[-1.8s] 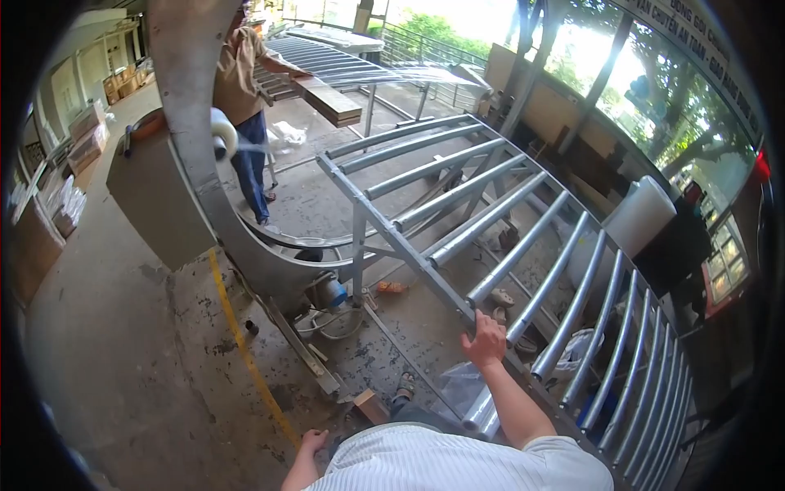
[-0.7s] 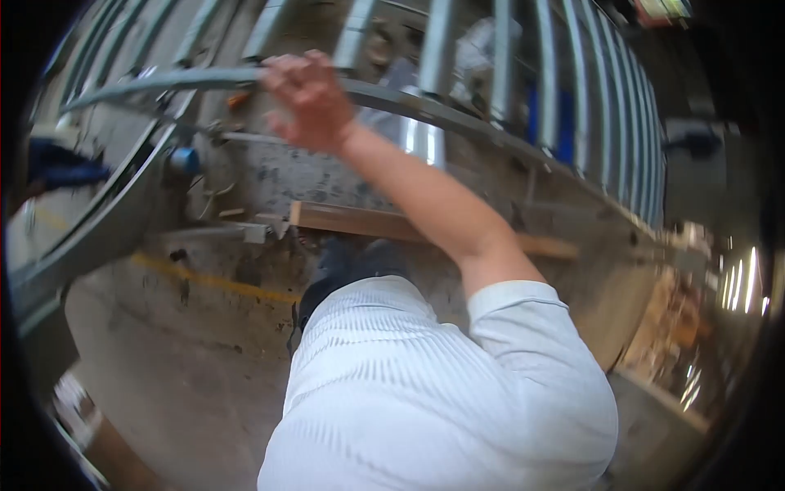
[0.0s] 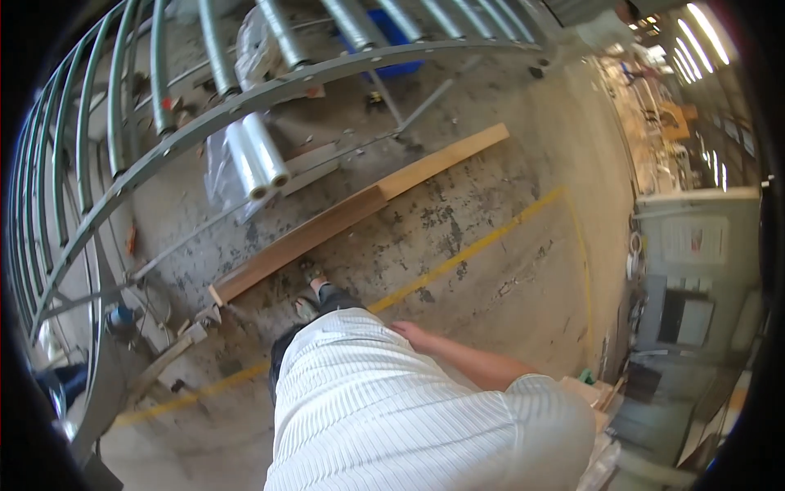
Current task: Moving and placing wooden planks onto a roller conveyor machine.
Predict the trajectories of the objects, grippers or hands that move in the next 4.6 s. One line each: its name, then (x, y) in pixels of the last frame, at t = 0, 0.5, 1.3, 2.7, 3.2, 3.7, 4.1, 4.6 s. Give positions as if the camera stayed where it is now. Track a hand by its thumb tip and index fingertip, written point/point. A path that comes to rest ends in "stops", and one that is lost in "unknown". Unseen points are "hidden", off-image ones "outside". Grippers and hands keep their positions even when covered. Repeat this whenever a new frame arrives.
short stack of brown wooden planks: (300, 242) (300, 242) (300, 242) (304, 239) (311, 238) (323, 252) (331, 265) (323, 277)
right hand: (386, 329)/(384, 330) (452, 339)/(443, 344) (485, 221)/(482, 221) (359, 211)/(340, 196) (370, 211)/(352, 194) (374, 216)/(362, 209) (380, 225)/(364, 222) (387, 201)/(370, 182)

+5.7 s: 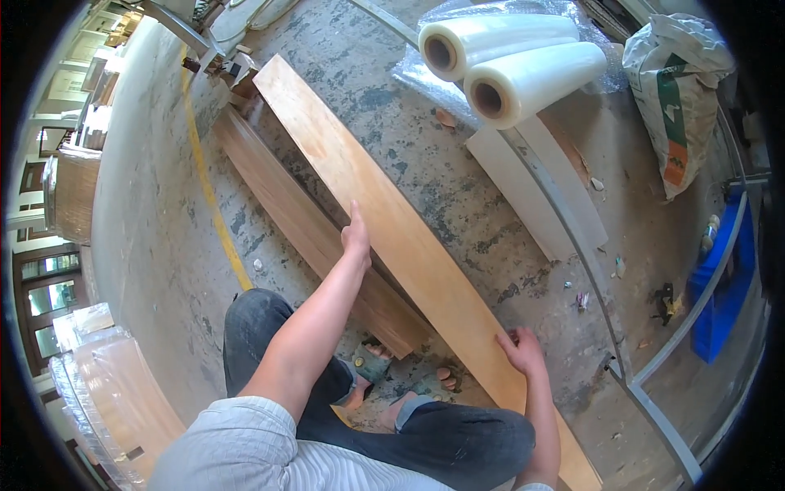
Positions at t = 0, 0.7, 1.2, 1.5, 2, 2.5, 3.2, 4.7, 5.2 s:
long wooden planks, brown with pale back: (417, 258) (428, 274) (442, 279) (448, 283) (426, 284) (477, 307) (456, 319) (553, 456) (556, 455)
left hand: (353, 203)/(363, 223) (349, 191)/(359, 206) (352, 188)/(357, 208) (357, 191)/(357, 215) (352, 195)/(350, 212) (332, 183)/(351, 197) (351, 196)/(328, 206) (522, 366)/(519, 345) (518, 378)/(525, 342)
right hand: (496, 339)/(510, 336) (479, 345)/(499, 327) (477, 324)/(495, 322) (479, 319)/(498, 322) (467, 333)/(490, 330) (468, 317)/(486, 324) (502, 337)/(516, 329) (519, 405)/(510, 392) (527, 406)/(509, 392)

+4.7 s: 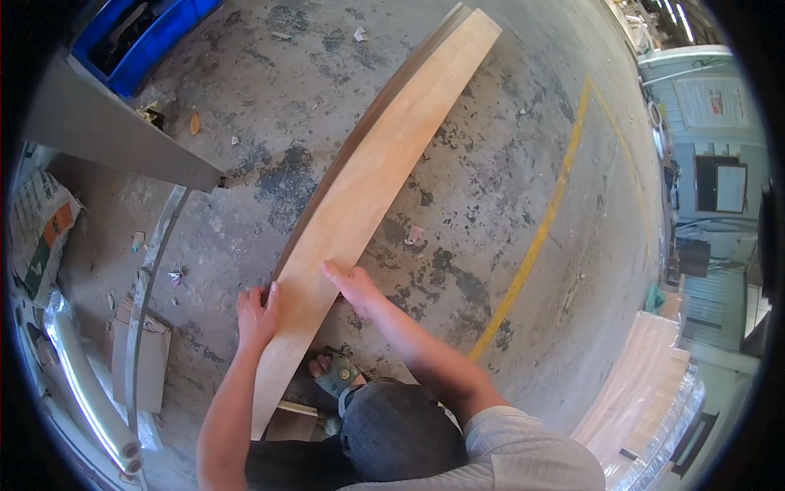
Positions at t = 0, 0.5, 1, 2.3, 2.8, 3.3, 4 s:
long wooden planks, brown with pale back: (329, 239) (314, 237) (321, 248) (529, 362) hidden hidden hidden
left hand: (275, 289)/(262, 295) (286, 291)/(256, 290) (298, 299)/(263, 289) (245, 468)/(261, 475) unknown
right hand: (323, 264)/(322, 267) (313, 262)/(321, 273) (315, 267)/(321, 272) outside/(462, 486) unknown

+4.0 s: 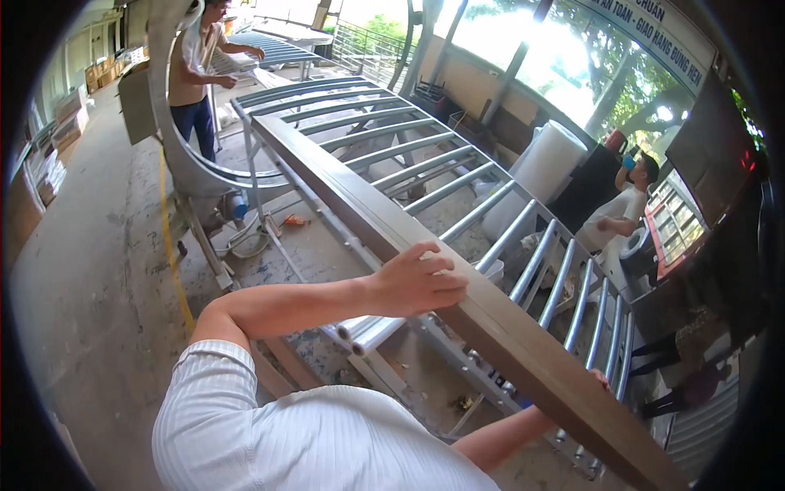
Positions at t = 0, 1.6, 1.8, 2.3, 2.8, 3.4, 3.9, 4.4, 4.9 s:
long wooden planks, brown with pale back: (460, 292) (484, 274) (482, 269) (441, 235) (431, 230) (426, 231) (497, 278) stops
long wooden planks, brown with pale back: (292, 362) (292, 362) (292, 362) (292, 362) (292, 362) (292, 362) (292, 362) (292, 362) (360, 436)
left hand: (441, 297)/(457, 293) (423, 218)/(439, 213) (422, 217)/(439, 211) (424, 227)/(441, 216) (411, 232)/(430, 211) (417, 226)/(437, 214) (292, 305)/(282, 296) (310, 453)/(304, 455) (355, 434)/(356, 447)
right hand: (604, 401)/(608, 391) (510, 298)/(513, 288) (519, 305)/(515, 291) (519, 314)/(510, 303) (512, 271)/(515, 275) (507, 270)/(511, 286) (485, 316)/(488, 307) (386, 455)/(391, 450) (377, 437)/(384, 438)

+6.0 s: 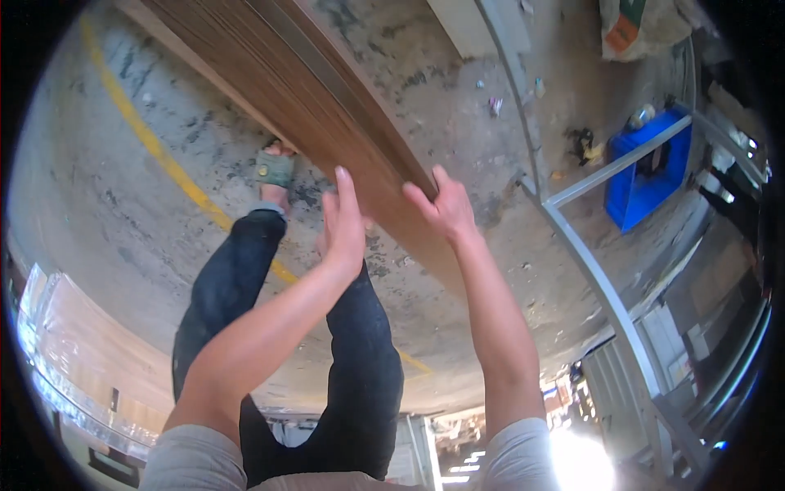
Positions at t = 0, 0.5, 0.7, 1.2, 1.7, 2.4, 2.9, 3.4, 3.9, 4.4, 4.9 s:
left hand: (335, 172)/(347, 180) (181, 446)/(219, 374) unknown
right hand: (401, 188)/(427, 182) outside unknown

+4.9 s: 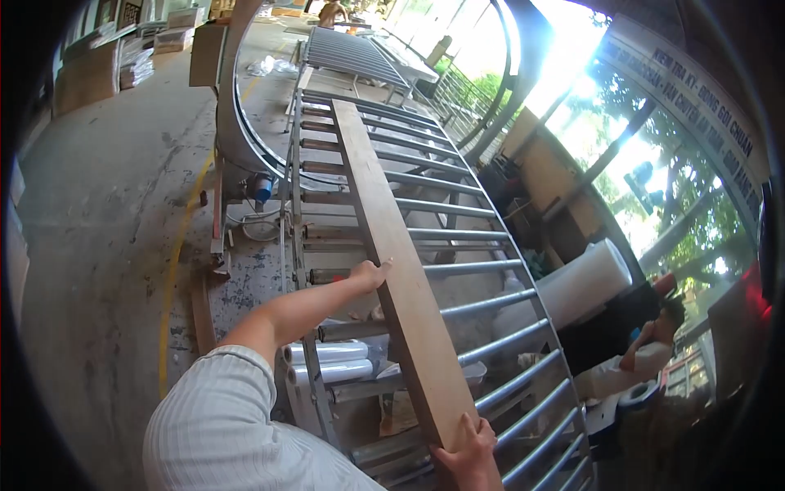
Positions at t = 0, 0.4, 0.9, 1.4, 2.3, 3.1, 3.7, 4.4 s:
long wooden planks, brown with pale back: (415, 301) (410, 282) (412, 290) (403, 258) (389, 154) (387, 146) (378, 155) (370, 152)
left hand: (396, 259)/(377, 283) (393, 238)/(372, 251) (389, 237)/(370, 253) (374, 235)/(365, 248) (322, 148)/(324, 144) (358, 119)/(358, 113) (335, 147)/(345, 139) (331, 150)/(340, 146)
right hand: (432, 451)/(467, 418) (427, 423)/(462, 390) (429, 416)/(463, 385) (425, 365)/(461, 342) (367, 177)/(401, 156) (362, 170)/(392, 149) (361, 175)/(391, 157) (356, 167)/(384, 149)

